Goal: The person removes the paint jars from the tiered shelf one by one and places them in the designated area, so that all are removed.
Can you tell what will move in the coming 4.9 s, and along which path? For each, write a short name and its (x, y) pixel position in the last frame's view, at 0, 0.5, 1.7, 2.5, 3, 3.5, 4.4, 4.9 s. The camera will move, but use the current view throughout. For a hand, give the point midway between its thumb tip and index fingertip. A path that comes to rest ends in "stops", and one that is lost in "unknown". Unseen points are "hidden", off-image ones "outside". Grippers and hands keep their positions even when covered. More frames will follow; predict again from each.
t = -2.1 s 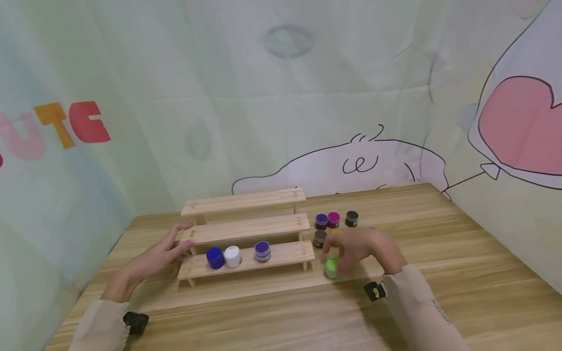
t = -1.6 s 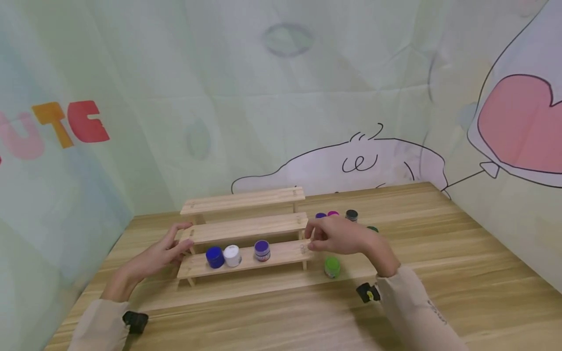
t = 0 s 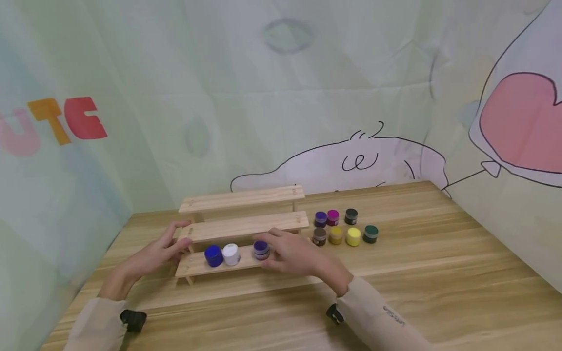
purple-lidded paint jar: (261, 250) (262, 250) (284, 254) (337, 253) (344, 255) (351, 261) stops
right hand: (247, 249) (246, 250) (269, 256) (320, 253) (329, 253) (338, 261) (332, 252) (312, 247)

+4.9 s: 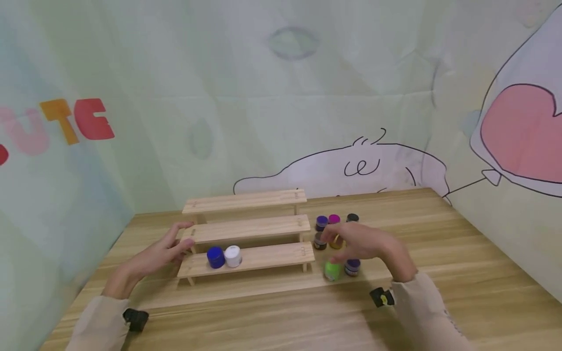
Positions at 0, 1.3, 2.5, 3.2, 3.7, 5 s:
white paint jar: (233, 255) (233, 255) (233, 255) (233, 255) (232, 257) (264, 260)
right hand: (313, 250) (268, 250) (235, 268) (226, 255) (223, 261) (250, 260)

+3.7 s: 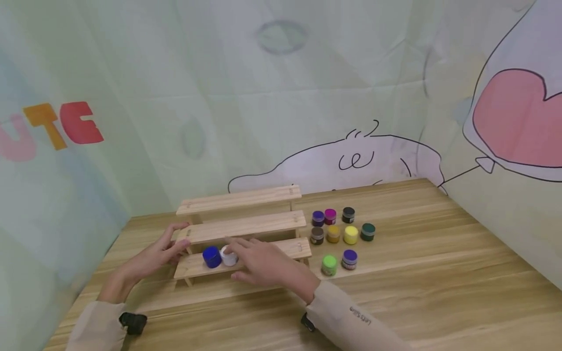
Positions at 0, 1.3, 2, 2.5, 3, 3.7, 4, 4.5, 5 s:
white paint jar: (228, 255) (261, 257) (284, 253) (301, 250) (326, 248) (355, 248) (369, 249) (377, 254) (372, 256)
right hand: (218, 259) (245, 257) (270, 256) (286, 254) (311, 251) (341, 250) (352, 251) (363, 256) (359, 258)

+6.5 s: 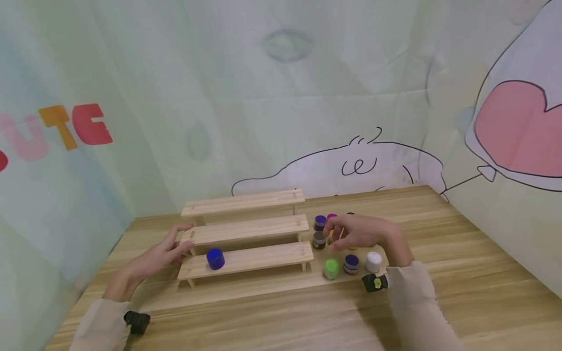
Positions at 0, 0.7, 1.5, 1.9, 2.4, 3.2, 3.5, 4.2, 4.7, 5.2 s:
blue paint jar: (215, 258) (215, 258) (215, 258) (216, 259) (218, 260) (235, 263) (251, 261) (289, 250) (310, 247) (342, 235)
right hand: (317, 242) (254, 238) (205, 258) (201, 262) (203, 263) (222, 264) (238, 263) (275, 252) (296, 247) (326, 234)

